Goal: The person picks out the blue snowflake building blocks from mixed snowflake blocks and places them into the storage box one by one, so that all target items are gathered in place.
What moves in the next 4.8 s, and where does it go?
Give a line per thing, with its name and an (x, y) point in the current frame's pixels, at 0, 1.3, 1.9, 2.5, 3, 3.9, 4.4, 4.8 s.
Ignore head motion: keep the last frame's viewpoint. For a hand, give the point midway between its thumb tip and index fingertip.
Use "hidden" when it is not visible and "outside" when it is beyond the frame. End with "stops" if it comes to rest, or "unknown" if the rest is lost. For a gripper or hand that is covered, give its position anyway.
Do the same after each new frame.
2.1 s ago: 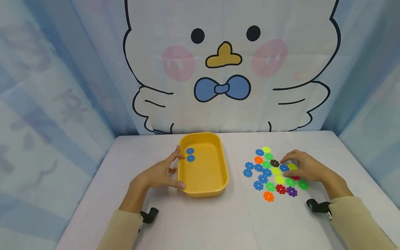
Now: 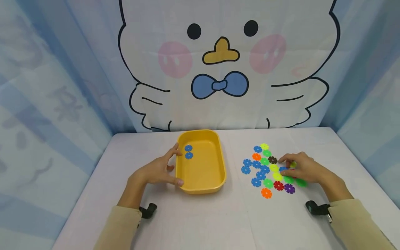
blue snowflake block: (283, 169) (286, 170) (282, 165) (270, 158) (255, 156) (235, 153) (225, 150) (217, 151)
right hand: (279, 168) (281, 172) (278, 166) (267, 160) (252, 158) (233, 156) (224, 153) (215, 154)

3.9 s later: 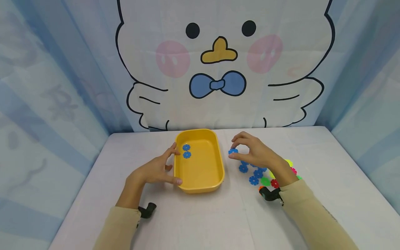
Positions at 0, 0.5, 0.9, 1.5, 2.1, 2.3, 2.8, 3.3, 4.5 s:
blue snowflake block: (233, 151) (224, 149) (215, 150) (204, 151) (195, 144) (192, 142) (186, 142) (185, 149) (187, 161)
right hand: (231, 154) (222, 152) (213, 153) (202, 153) (194, 145) (192, 143) (186, 142) (184, 149) (185, 162)

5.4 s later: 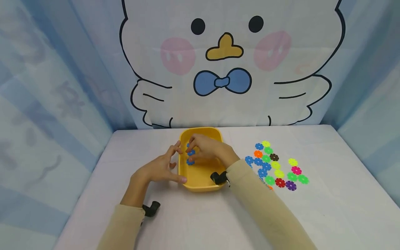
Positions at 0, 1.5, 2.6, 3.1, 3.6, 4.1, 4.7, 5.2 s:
right hand: (190, 157) (220, 147) (251, 153) (261, 158) (267, 164) stops

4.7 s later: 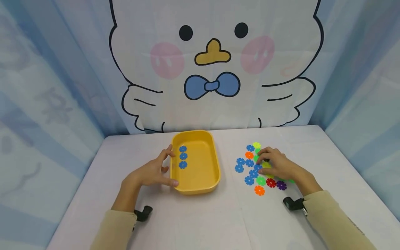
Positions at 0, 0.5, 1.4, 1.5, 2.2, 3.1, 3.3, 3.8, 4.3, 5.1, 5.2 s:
blue snowflake block: (258, 167) (258, 167) (261, 168) (261, 169) (262, 172) (263, 172) (263, 172) (259, 168) (254, 163) (245, 151) (243, 151)
right hand: (258, 169) (257, 168) (257, 170) (257, 171) (259, 173) (260, 174) (261, 174) (258, 170) (252, 165) (245, 155) (243, 153)

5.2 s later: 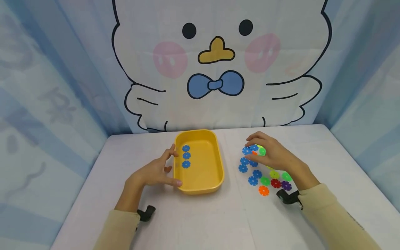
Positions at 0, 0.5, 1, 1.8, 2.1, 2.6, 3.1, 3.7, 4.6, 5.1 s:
blue snowflake block: (247, 151) (241, 148) (232, 148) (223, 148) (218, 148) (212, 148) (207, 148) (200, 149) (190, 146) (185, 144)
right hand: (247, 153) (240, 151) (231, 151) (222, 151) (217, 151) (211, 150) (207, 150) (200, 150) (190, 148) (186, 146)

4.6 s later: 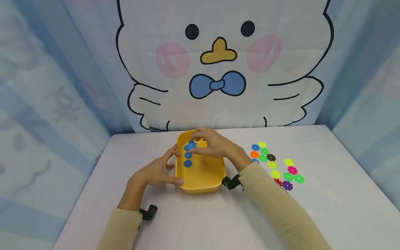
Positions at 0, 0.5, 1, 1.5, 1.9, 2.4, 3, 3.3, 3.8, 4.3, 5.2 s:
blue snowflake block: (192, 145) (187, 144) (188, 158) (188, 166) (187, 170) stops
right hand: (191, 147) (187, 145) (189, 159) (188, 168) (187, 171) (188, 162) (188, 160) (189, 157) (196, 157) (211, 160) (235, 158)

